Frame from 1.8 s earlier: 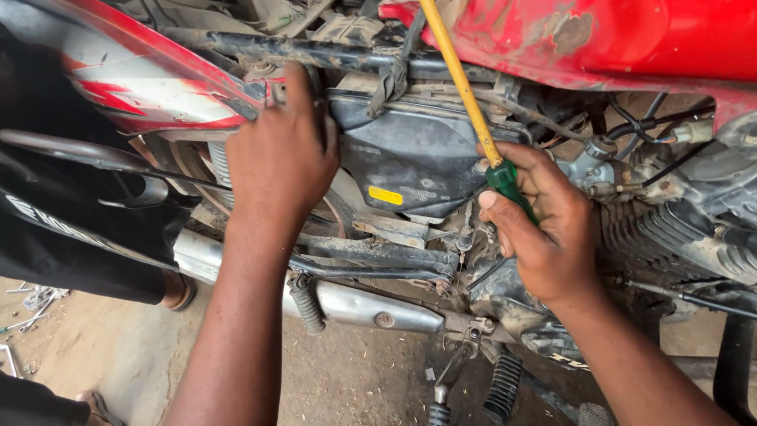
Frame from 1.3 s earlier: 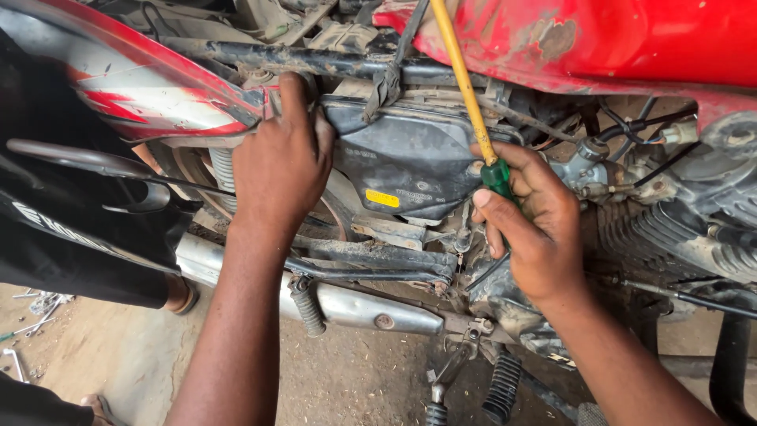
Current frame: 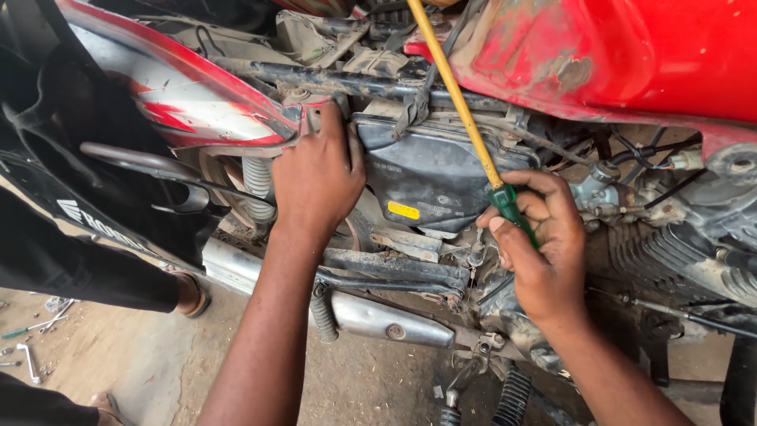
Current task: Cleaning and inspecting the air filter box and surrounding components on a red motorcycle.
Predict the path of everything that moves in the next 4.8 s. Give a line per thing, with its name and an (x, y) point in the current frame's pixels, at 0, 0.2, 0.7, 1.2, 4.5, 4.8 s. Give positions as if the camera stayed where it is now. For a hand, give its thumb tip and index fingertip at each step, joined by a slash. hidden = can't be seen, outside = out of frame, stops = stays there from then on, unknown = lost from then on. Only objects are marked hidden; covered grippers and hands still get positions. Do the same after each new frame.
yellow screwdriver with green handle: (465, 114) (471, 115) (442, 113) (65, 296) (736, 201) (691, 175)
left hand: (351, 126)/(333, 125) (348, 128)/(330, 111) (346, 146)/(331, 104) (351, 126)/(337, 117) (354, 136)/(336, 127) (355, 136)/(341, 132)
right hand: (499, 222)/(508, 180) (500, 221)/(513, 181) (481, 227)/(500, 180) (204, 353)/(172, 305) outside/(735, 220) (648, 172)/(621, 167)

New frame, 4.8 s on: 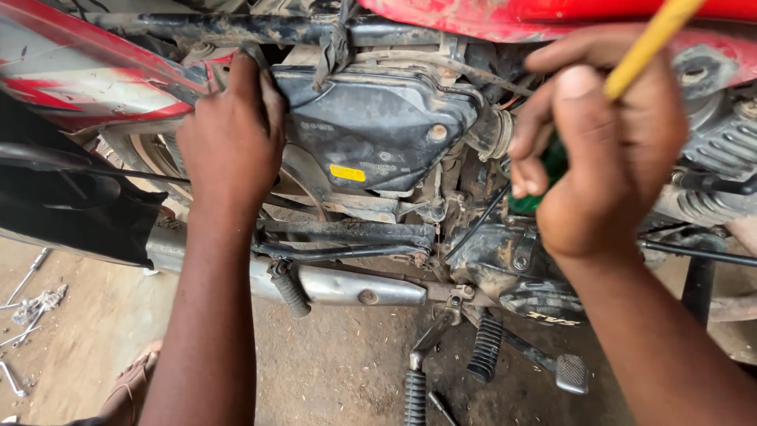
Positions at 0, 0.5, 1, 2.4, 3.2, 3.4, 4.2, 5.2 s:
yellow screwdriver with green handle: (629, 69) (566, 87) (513, 78) (560, 59) (519, 55) (522, 55) (479, 57) (490, 72)
left hand: (271, 81)/(255, 79) (272, 81)/(253, 80) (235, 73)/(246, 104) (306, 137)/(285, 148) (335, 155)/(304, 170) (335, 157)/(308, 166) (336, 163)/(292, 166) (280, 109)/(302, 139)
right hand: (582, 72)/(554, 72) (518, 115)/(500, 120) (475, 148)/(466, 144) (460, 138)/(490, 98) (468, 102)/(474, 88) (475, 95)/(471, 86) (473, 105)/(474, 98) (478, 136)/(488, 126)

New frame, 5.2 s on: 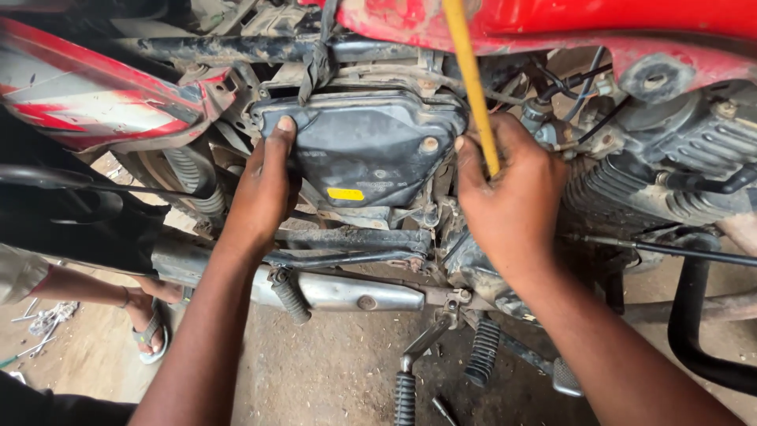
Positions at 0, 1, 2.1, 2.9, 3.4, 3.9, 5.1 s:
yellow screwdriver with green handle: (472, 83) (321, 245) (319, 272) (467, 86) (513, 83) (349, 369) (374, 347)
black air filter cover with yellow sticker: (361, 151) (336, 248) (336, 231) (352, 148) (352, 148) (301, 221) (309, 201)
left hand: (278, 122)/(300, 149) (268, 236)/(273, 235) (273, 233)/(279, 218) (296, 145)/(302, 158) (293, 156)/(297, 169) (230, 176)/(261, 192) (252, 165)/(279, 174)
right hand: (463, 143)/(472, 133) (373, 270)/(384, 232) (397, 250)/(402, 229) (422, 154)/(445, 112) (417, 154)/(456, 119) (340, 297)/(363, 267) (359, 283)/(377, 258)

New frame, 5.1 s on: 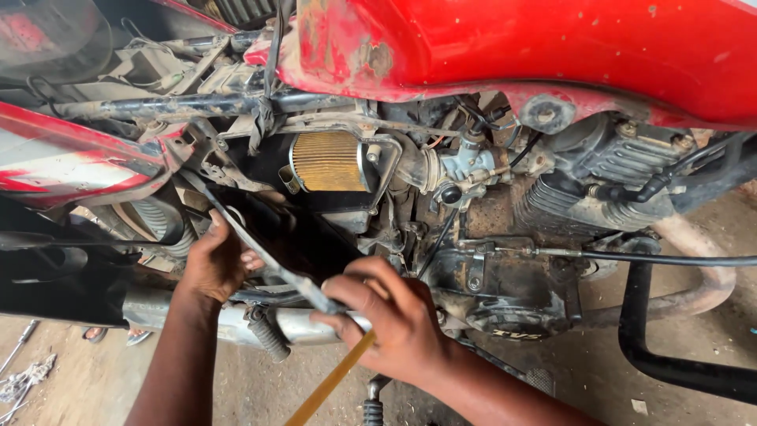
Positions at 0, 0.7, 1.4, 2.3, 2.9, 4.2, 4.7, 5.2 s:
yellow screwdriver with green handle: (334, 379) (427, 130) (417, 126) (411, 119) (392, 120) (346, 317) (378, 319) (375, 318)
black air filter cover with yellow sticker: (270, 243) (309, 197) (308, 191) (314, 185) (319, 180) (307, 176) stops
left hand: (216, 213)/(245, 219) (272, 213)/(265, 223) (258, 198)/(253, 220) (281, 201)/(270, 232) (289, 200)/(272, 233) (271, 197)/(321, 224) (265, 190)/(319, 226) (266, 191)/(320, 226)
right hand: (317, 317)/(330, 291) (355, 196)/(375, 160) (353, 194)/(380, 155) (362, 176)/(401, 150) (362, 172)/(386, 136) (346, 401)/(329, 381) (378, 397)/(365, 365) (375, 392)/(360, 364)

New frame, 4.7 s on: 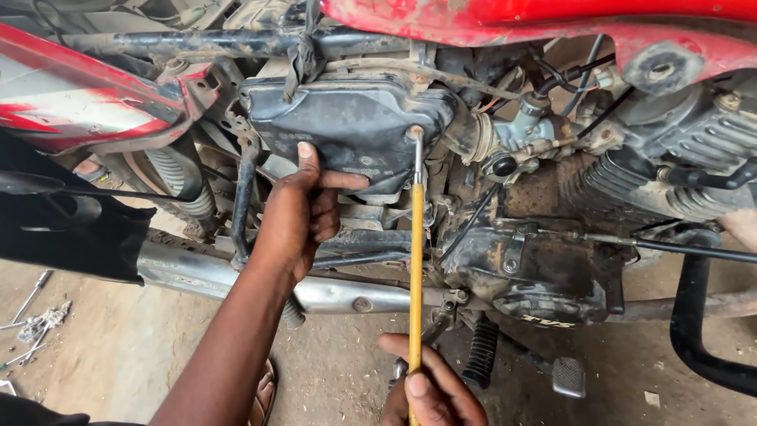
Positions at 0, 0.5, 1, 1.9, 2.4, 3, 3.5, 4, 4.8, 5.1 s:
yellow screwdriver with green handle: (416, 296) (413, 294) (407, 291) (392, 283) (392, 281) (398, 287) (399, 284) (405, 296) (398, 302) (398, 297)
left hand: (303, 143)/(360, 189) (303, 144)/(360, 189) (304, 140)/(362, 188) (309, 145)/(364, 191) (308, 146)/(364, 191) (305, 143)/(363, 192) (304, 142)/(363, 191) (291, 189)/(299, 207) (293, 213)/(299, 212) (322, 238)/(340, 227)
right hand: (417, 380)/(397, 343) (414, 374)/(392, 342) (415, 360)/(383, 367) (405, 318)/(364, 324) (406, 302)/(377, 315) (416, 276)/(384, 286) (420, 269)/(385, 275) (427, 263)/(393, 268) (415, 276)/(388, 278) (417, 272)/(390, 275)

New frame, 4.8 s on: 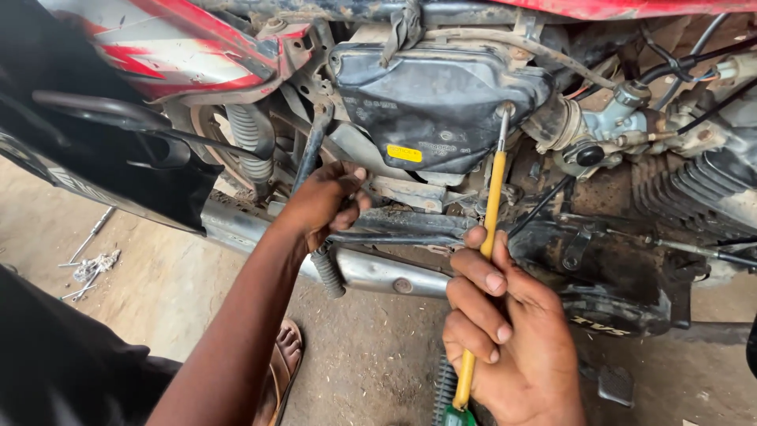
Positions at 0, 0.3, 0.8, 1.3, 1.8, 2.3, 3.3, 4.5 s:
yellow screwdriver with green handle: (484, 266) (484, 261) (490, 249) (495, 244) (491, 240) (466, 276) (474, 286) (469, 292)
left hand: (359, 178)/(364, 178) (387, 205)/(404, 197) (476, 173)/(484, 178) (487, 176)/(486, 184) (483, 169)/(482, 184) (470, 176)/(485, 177) (467, 177)/(479, 179) (469, 181)/(478, 183)
right hand: (502, 243)/(477, 241) (505, 240)/(480, 238) (519, 232)/(485, 234) (518, 232)/(480, 235) (512, 232)/(473, 235) (487, 297)/(445, 290) (488, 275)/(457, 262) (488, 254)/(460, 249)

